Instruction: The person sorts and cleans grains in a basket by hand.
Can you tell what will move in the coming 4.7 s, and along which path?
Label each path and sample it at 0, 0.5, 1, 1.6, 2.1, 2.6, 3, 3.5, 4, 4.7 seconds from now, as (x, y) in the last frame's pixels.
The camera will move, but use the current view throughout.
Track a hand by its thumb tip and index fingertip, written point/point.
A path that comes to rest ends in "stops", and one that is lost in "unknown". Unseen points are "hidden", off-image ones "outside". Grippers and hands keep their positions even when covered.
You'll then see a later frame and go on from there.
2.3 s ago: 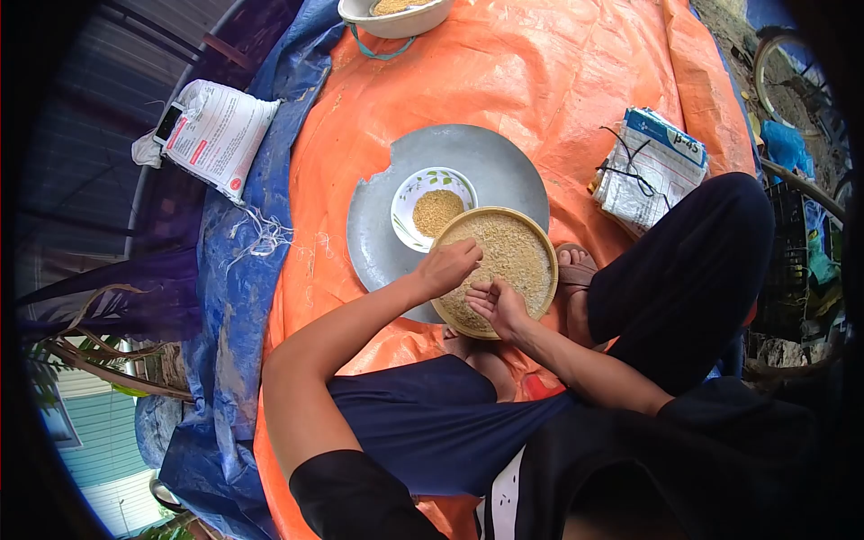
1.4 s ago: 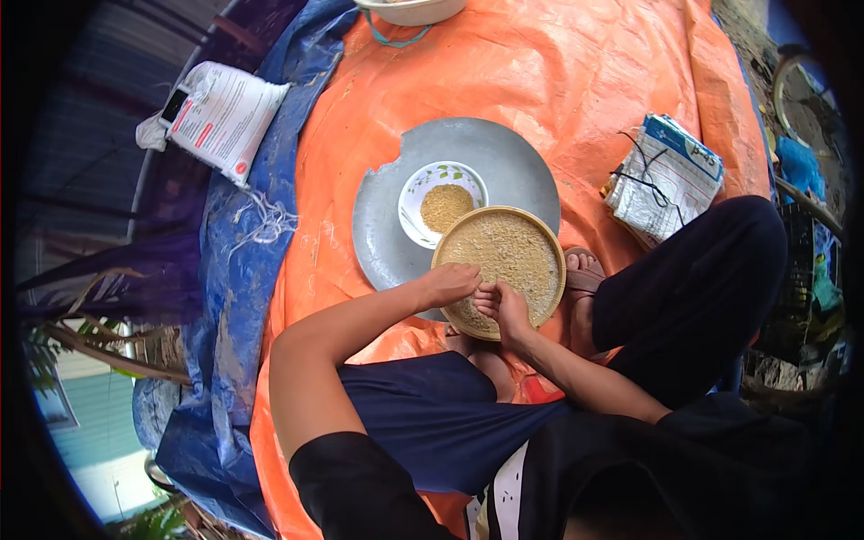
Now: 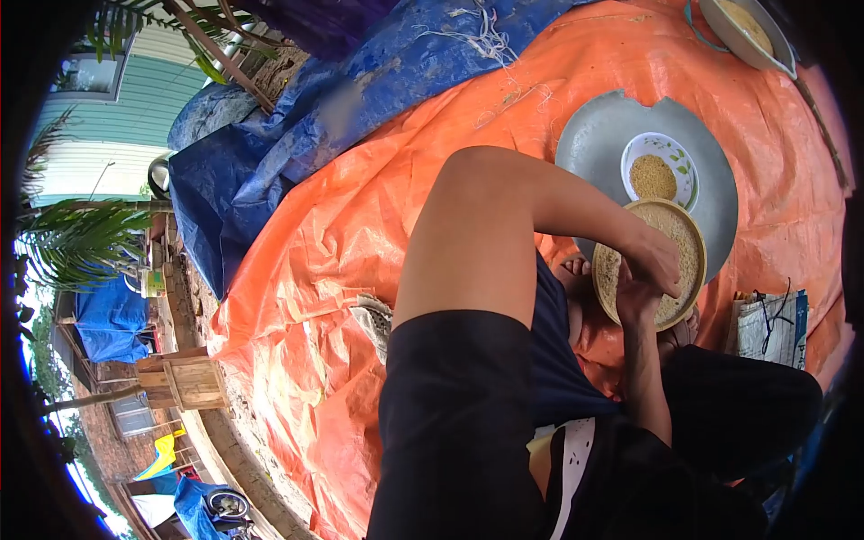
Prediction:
round woven basket of grains: (649, 265) (649, 265) (649, 265) (649, 265) (649, 265) (650, 268) (653, 269) (665, 277) (659, 270) (656, 269)
left hand: (646, 286)/(656, 288) (644, 240)/(658, 234) (619, 261)/(630, 258) (608, 260)/(611, 257) (625, 248)/(627, 245) (625, 243)/(624, 241) (625, 249)/(629, 237) (674, 245)/(667, 237) (633, 243)/(635, 238) (640, 183)/(639, 184)
right hand: (660, 264)/(644, 251) (652, 272)/(635, 263) (660, 273)/(647, 265) (663, 272)/(647, 264) (663, 272)/(646, 264) (663, 271)/(646, 265) (667, 274)/(647, 264) (675, 273)/(654, 248) (670, 257)/(644, 240) (685, 153)/(672, 146)

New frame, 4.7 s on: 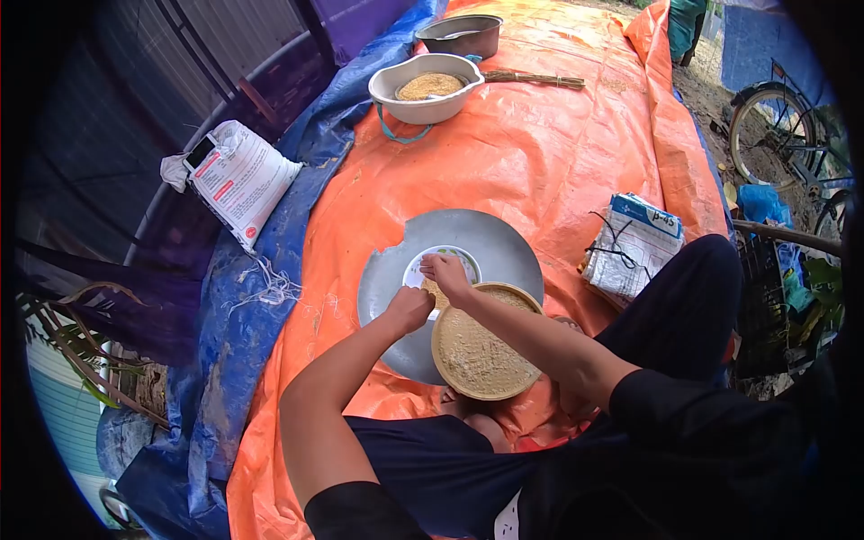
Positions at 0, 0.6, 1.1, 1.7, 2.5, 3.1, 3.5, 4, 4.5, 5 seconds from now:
left hand: (421, 308)/(422, 308) (435, 329)/(433, 329) (438, 327)/(436, 327) (436, 337)/(434, 337) stops
right hand: (428, 257)/(420, 260) (478, 290)/(480, 287) unknown

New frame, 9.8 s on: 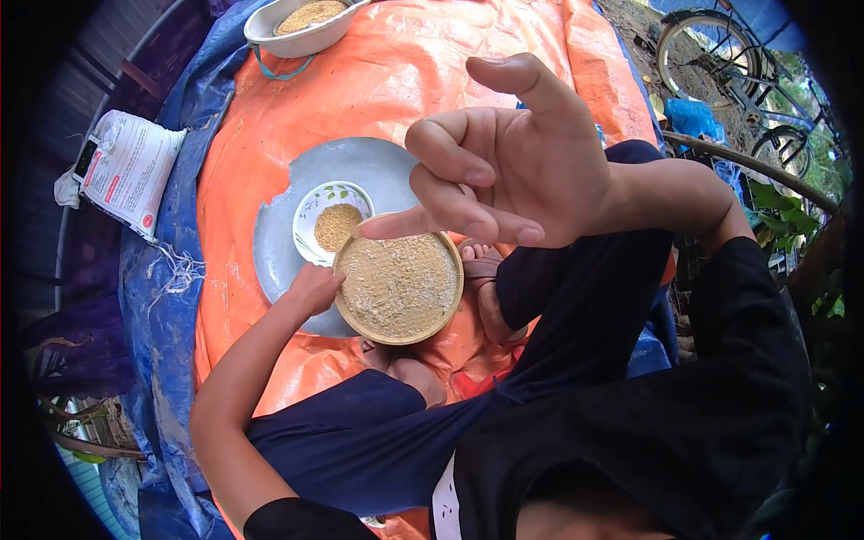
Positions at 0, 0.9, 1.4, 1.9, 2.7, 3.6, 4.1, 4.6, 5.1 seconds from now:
left hand: (333, 291)/(332, 284) (354, 251)/(351, 243) (406, 241)/(406, 238) (410, 248)/(409, 245) (384, 254)/(391, 251) (419, 254)/(414, 235) (413, 270)/(412, 268) (401, 251)/(401, 245) (432, 195)/(436, 188)
right hand: (483, 51)/(502, 178) (447, 229)/(433, 201) (452, 227)/(440, 199) (452, 228)/(438, 200) (439, 207)/(454, 237) (448, 221)/(454, 249) (408, 202)/(425, 242) (393, 181)/(412, 231) (406, 167)/(411, 227)

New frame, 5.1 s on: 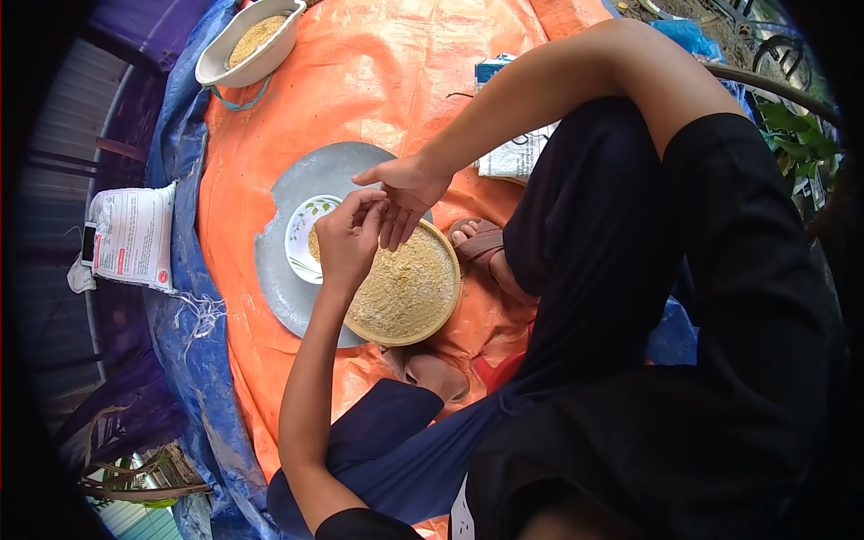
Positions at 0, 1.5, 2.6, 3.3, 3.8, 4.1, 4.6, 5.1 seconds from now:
left hand: (378, 205)/(381, 196) (345, 214)/(345, 212) (373, 229)/(368, 226) (395, 246)/(390, 235) (396, 255)/(388, 238) (403, 280)/(402, 275) (377, 268)/(374, 269) (344, 212)/(350, 211)
right hand: (353, 179)/(378, 236) (365, 208)/(392, 250) (386, 214)/(421, 242) (395, 212)/(414, 229) (394, 222)/(418, 234) (383, 231)/(408, 244) (377, 230)/(399, 244) (356, 201)/(380, 243)

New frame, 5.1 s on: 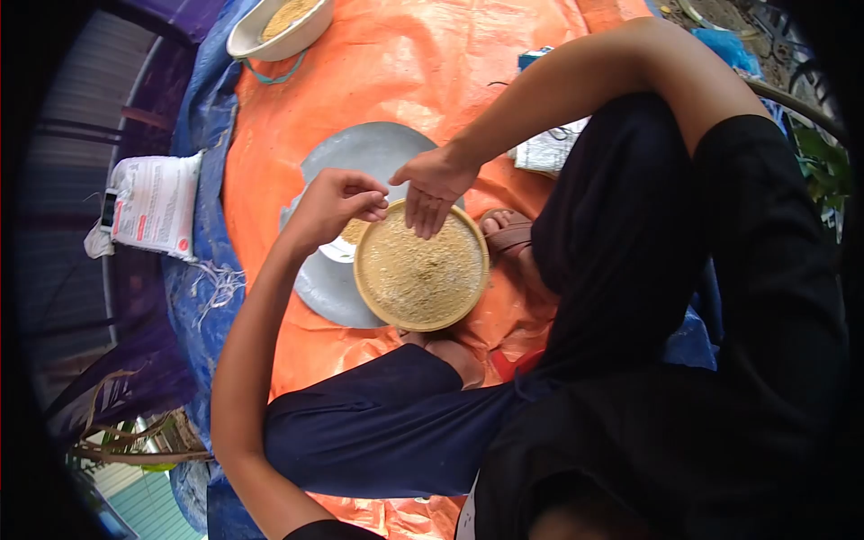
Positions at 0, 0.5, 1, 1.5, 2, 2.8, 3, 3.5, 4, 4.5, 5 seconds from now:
left hand: (379, 194)/(385, 193) (382, 193)/(400, 194) (394, 205)/(403, 195) (394, 212)/(412, 195) (396, 208)/(407, 193) (388, 209)/(389, 199) (391, 213)/(393, 205) (391, 227)/(389, 222) (370, 232)/(366, 226) (397, 231)/(394, 223) (410, 233)/(405, 226)
right hand: (391, 183)/(412, 228) (389, 187)/(412, 232) (383, 185)/(406, 232) (385, 202)/(399, 233) (385, 203)/(399, 235) (373, 174)/(388, 231) (367, 172)/(383, 231) (369, 180)/(387, 239) (373, 182)/(397, 243) (368, 180)/(392, 240) (375, 185)/(403, 245)

